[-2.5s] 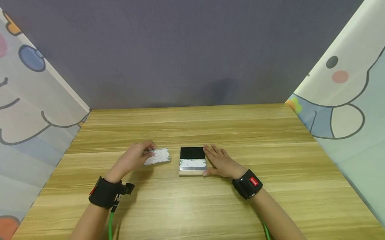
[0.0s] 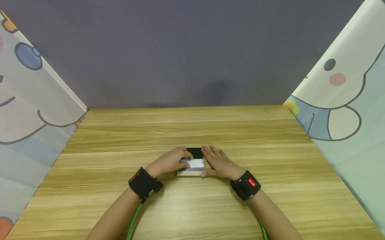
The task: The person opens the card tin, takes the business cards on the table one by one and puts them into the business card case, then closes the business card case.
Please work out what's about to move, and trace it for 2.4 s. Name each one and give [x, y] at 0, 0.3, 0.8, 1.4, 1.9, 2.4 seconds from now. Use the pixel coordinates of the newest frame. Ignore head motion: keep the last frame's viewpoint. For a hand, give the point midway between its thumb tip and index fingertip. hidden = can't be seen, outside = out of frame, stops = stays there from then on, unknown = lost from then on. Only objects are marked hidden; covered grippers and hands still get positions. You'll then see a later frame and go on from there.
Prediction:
left hand: [191, 166] [191, 173] [188, 166] [181, 162] [182, 162] [184, 163]

